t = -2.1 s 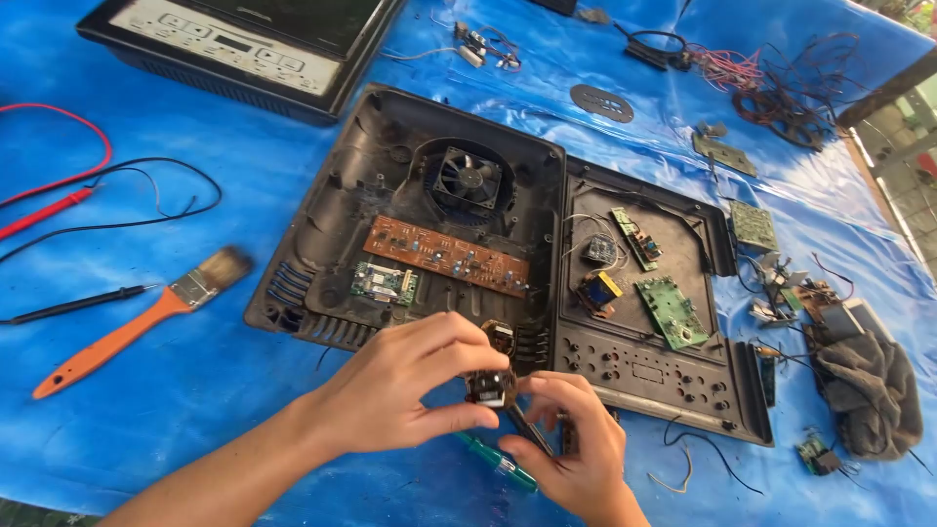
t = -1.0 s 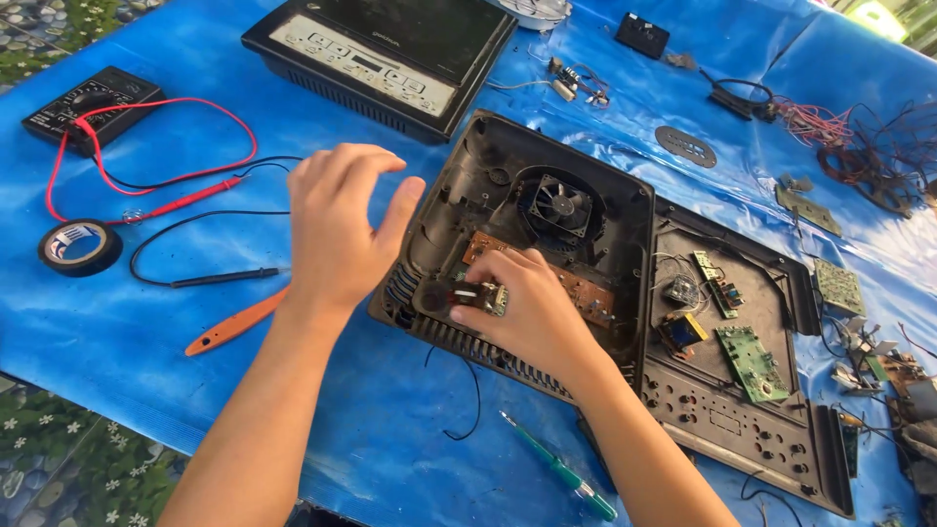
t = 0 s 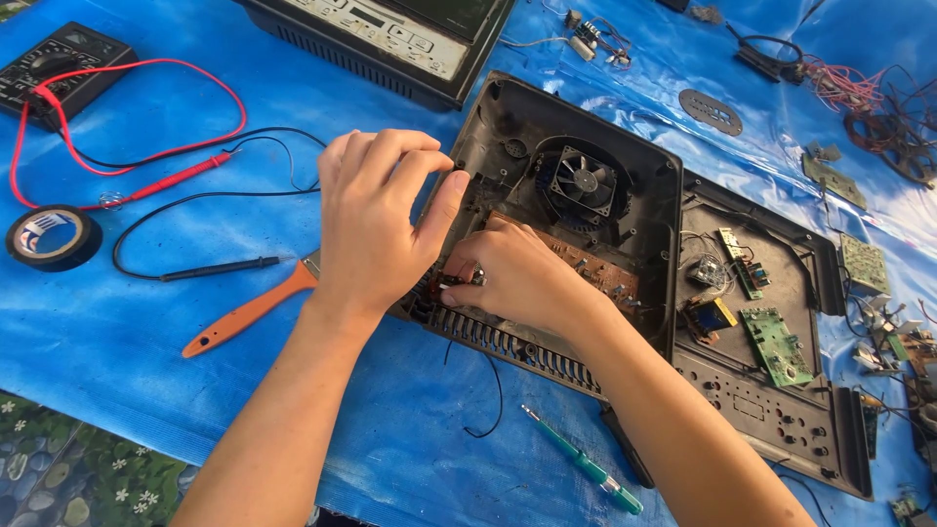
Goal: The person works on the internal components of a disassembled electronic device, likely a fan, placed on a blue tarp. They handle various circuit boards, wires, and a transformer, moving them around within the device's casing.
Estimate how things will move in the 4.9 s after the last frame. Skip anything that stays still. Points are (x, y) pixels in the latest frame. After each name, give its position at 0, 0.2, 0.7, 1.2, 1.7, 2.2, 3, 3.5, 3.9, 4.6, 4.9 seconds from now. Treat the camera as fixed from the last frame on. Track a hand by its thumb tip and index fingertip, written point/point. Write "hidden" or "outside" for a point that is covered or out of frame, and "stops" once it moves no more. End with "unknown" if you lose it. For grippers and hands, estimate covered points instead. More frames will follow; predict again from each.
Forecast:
small green circuit board with white connectors: (509, 288) (509, 288) (498, 283) (538, 320) (528, 321) (537, 329) stops
square brown circuit board: hidden hidden (703, 467) (703, 467) (703, 467) (703, 467) (705, 473) (711, 484) (762, 496) (729, 508) (728, 502)
left hand: (468, 168)/(447, 176) (472, 177)/(447, 178) (470, 185)/(461, 182) (472, 186)/(463, 183) (473, 185)/(466, 184) (488, 208)/(492, 206) (501, 241)/(523, 239) (471, 208)/(489, 203) (457, 197)/(471, 180) (506, 280)/(524, 224) (510, 268)/(527, 198)
right hand: (438, 301)/(450, 279) (457, 258)/(457, 261) (500, 303)/(507, 277) (545, 346)/(546, 317) (532, 336)/(532, 315) (703, 318)/(677, 311) (677, 498)/(731, 462) (689, 495)/(742, 480) (745, 515)/(810, 524) (703, 520)/(768, 517) (705, 513)/(762, 512)

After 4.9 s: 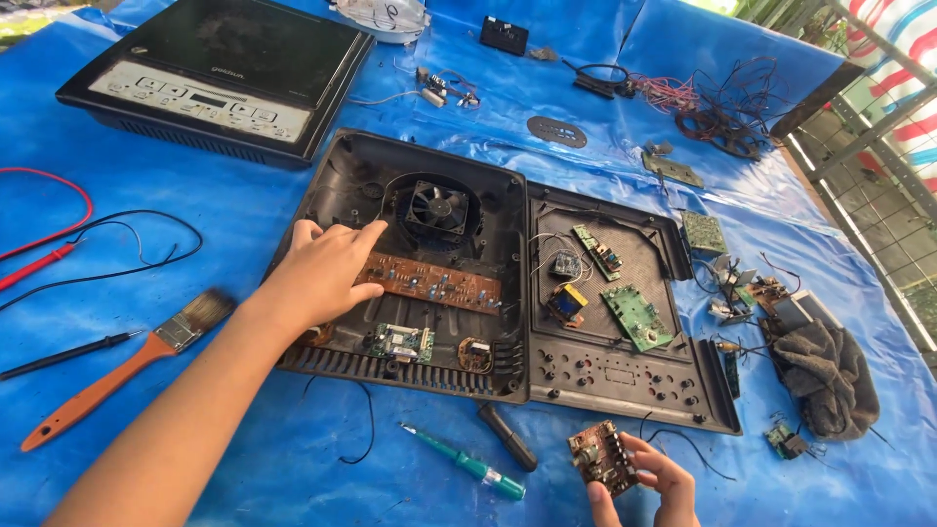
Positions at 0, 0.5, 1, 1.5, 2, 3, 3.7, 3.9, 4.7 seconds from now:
square brown circuit board: (602, 458) (605, 465) (653, 454) (667, 458) (443, 282) (361, 290) (373, 239) (498, 240) (681, 368)
left hand: (380, 294)/(382, 228) (386, 285)/(394, 214) (390, 286)/(393, 212) (328, 239)/(328, 209) (326, 242)/(331, 230) (312, 234)/(317, 219) (289, 228)/(303, 213) (290, 231)/(302, 213) (295, 243)/(297, 239)
right hand: (590, 476)/(636, 460) (599, 513)/(625, 462) (648, 480)/(684, 466) (668, 480)/(700, 476) (441, 311)/(458, 267) (375, 318)/(371, 276) (398, 273)/(399, 227) (531, 278)/(548, 231) (674, 380)/(703, 369)

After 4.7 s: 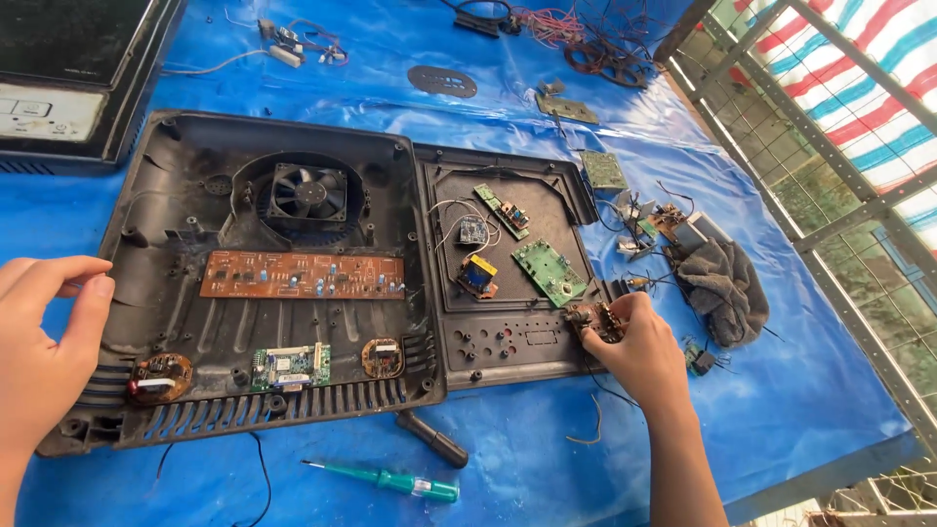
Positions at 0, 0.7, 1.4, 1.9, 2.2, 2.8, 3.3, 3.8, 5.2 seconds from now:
narrow green circuit board: (501, 211) (496, 202) (545, 194) (526, 195) (511, 207) stops
tiny brown circuit board: (515, 215) (515, 215) (515, 215) (516, 211) (535, 163) (199, 285) (165, 129) (163, 177) (215, 207)
left hand: (99, 278)/(105, 271) (121, 286)/(120, 274) (132, 287)/(132, 272) (133, 287)/(136, 278) (131, 285)/(131, 274) (92, 279)/(100, 276) (79, 279)/(94, 282) (64, 281)/(77, 282) (69, 283)/(80, 283)
right hand: (588, 333)/(613, 314) (512, 228)/(532, 197) (574, 203)/(576, 196) (509, 215)/(530, 211) (540, 178)/(544, 172) (220, 301)/(226, 283) (176, 141)/(187, 125) (185, 184)/(175, 166) (219, 220)/(218, 195)

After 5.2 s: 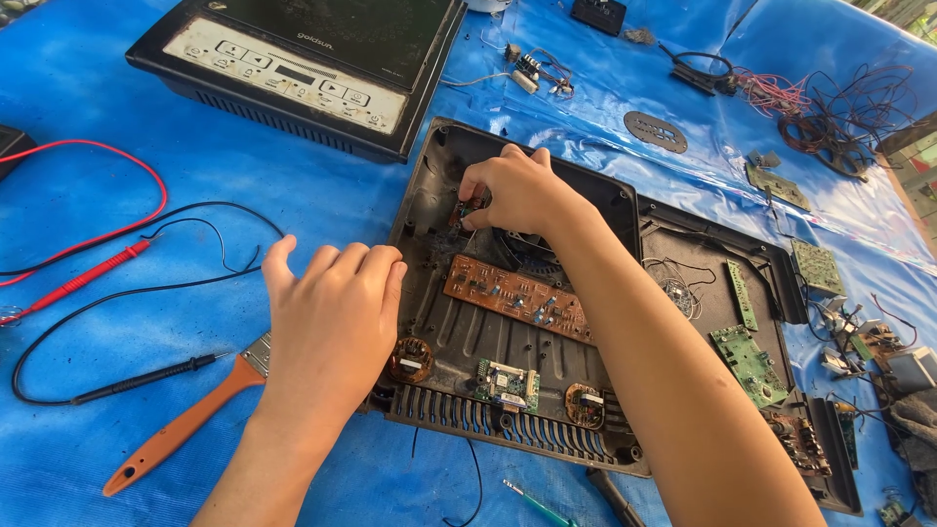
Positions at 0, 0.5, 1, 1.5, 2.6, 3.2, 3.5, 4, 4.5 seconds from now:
tiny brown circuit board: (467, 214) (466, 212) (447, 208) (457, 174) (595, 274) (594, 271) (599, 268) (593, 260) (596, 259)
right hand: (467, 226)/(469, 203) (469, 224)/(473, 207) (457, 222)/(452, 201) (469, 182)/(469, 168) (599, 267)/(603, 273) (597, 284)/(595, 262) (597, 279)/(604, 256) (592, 269)/(601, 252) (588, 266)/(615, 260)

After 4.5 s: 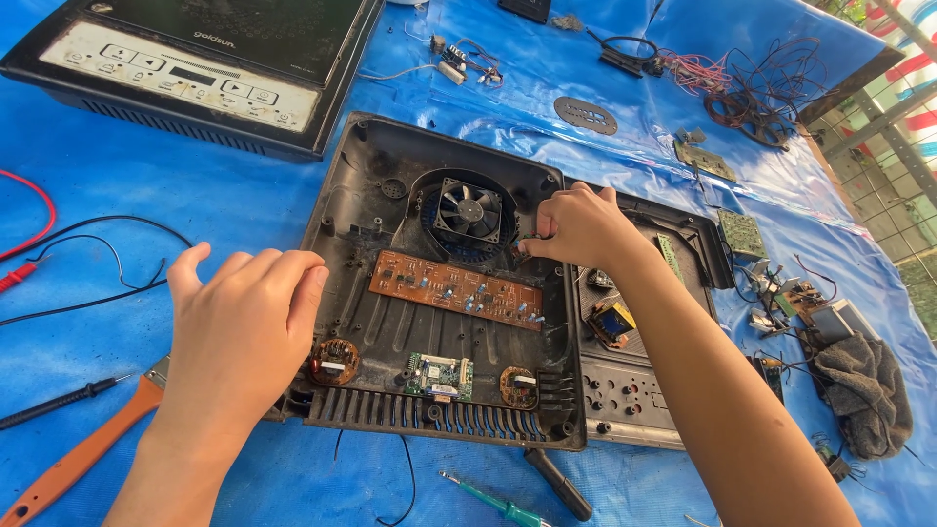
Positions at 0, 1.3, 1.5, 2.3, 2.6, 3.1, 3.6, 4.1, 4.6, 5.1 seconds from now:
tiny brown circuit board: (527, 243) (530, 251) (526, 252) (530, 245) (542, 201) (374, 286) (334, 293) stops
left hand: (315, 275)/(319, 277) (313, 276)/(317, 278) (311, 275)/(315, 277) (311, 273)/(315, 275) (303, 269)/(308, 271) (287, 270)/(293, 270) (288, 265)/(293, 264) stops
right hand: (520, 250)/(547, 242) (539, 244)/(533, 229) (536, 265)/(533, 241) (532, 264)/(529, 234) (544, 222)/(545, 192) (395, 302)/(384, 276) (354, 290)/(334, 274) (354, 269)/(336, 265) (344, 288)/(338, 280) (334, 301)/(339, 276)

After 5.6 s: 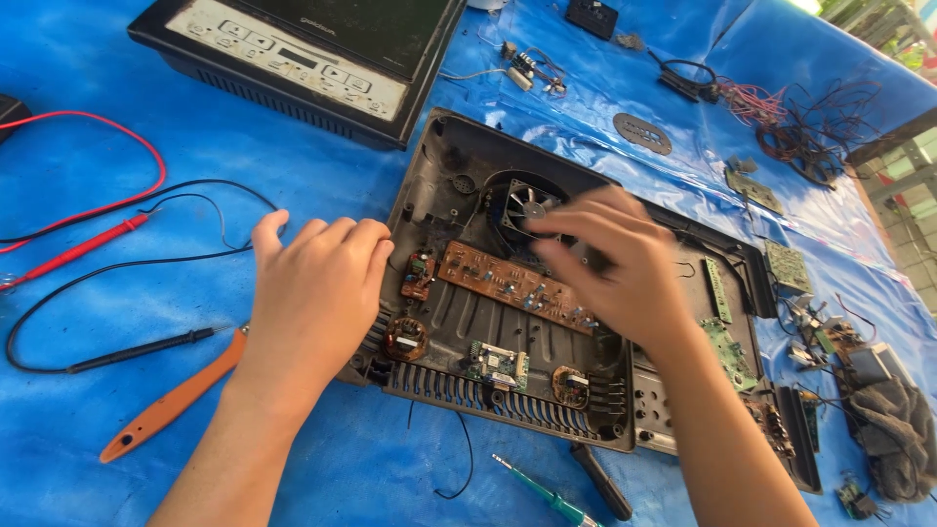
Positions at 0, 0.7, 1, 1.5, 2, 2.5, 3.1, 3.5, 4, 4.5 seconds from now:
left hand: (384, 243)/(385, 240) (424, 281)/(412, 253) (420, 284)/(415, 259) (423, 281)/(416, 258) (424, 280)/(416, 257) (424, 281)/(417, 257) (424, 281)/(416, 258) (421, 284)/(416, 257) (423, 276)/(418, 254) (423, 275)/(417, 254)
right hand: (537, 242)/(529, 231) (609, 353)/(608, 321) (565, 326)/(565, 289) (555, 325)/(561, 285) (554, 326)/(559, 278) (550, 326)/(565, 262) (550, 325)/(568, 260) (551, 331)/(574, 256) (572, 341)/(579, 263) (573, 336)/(581, 257)

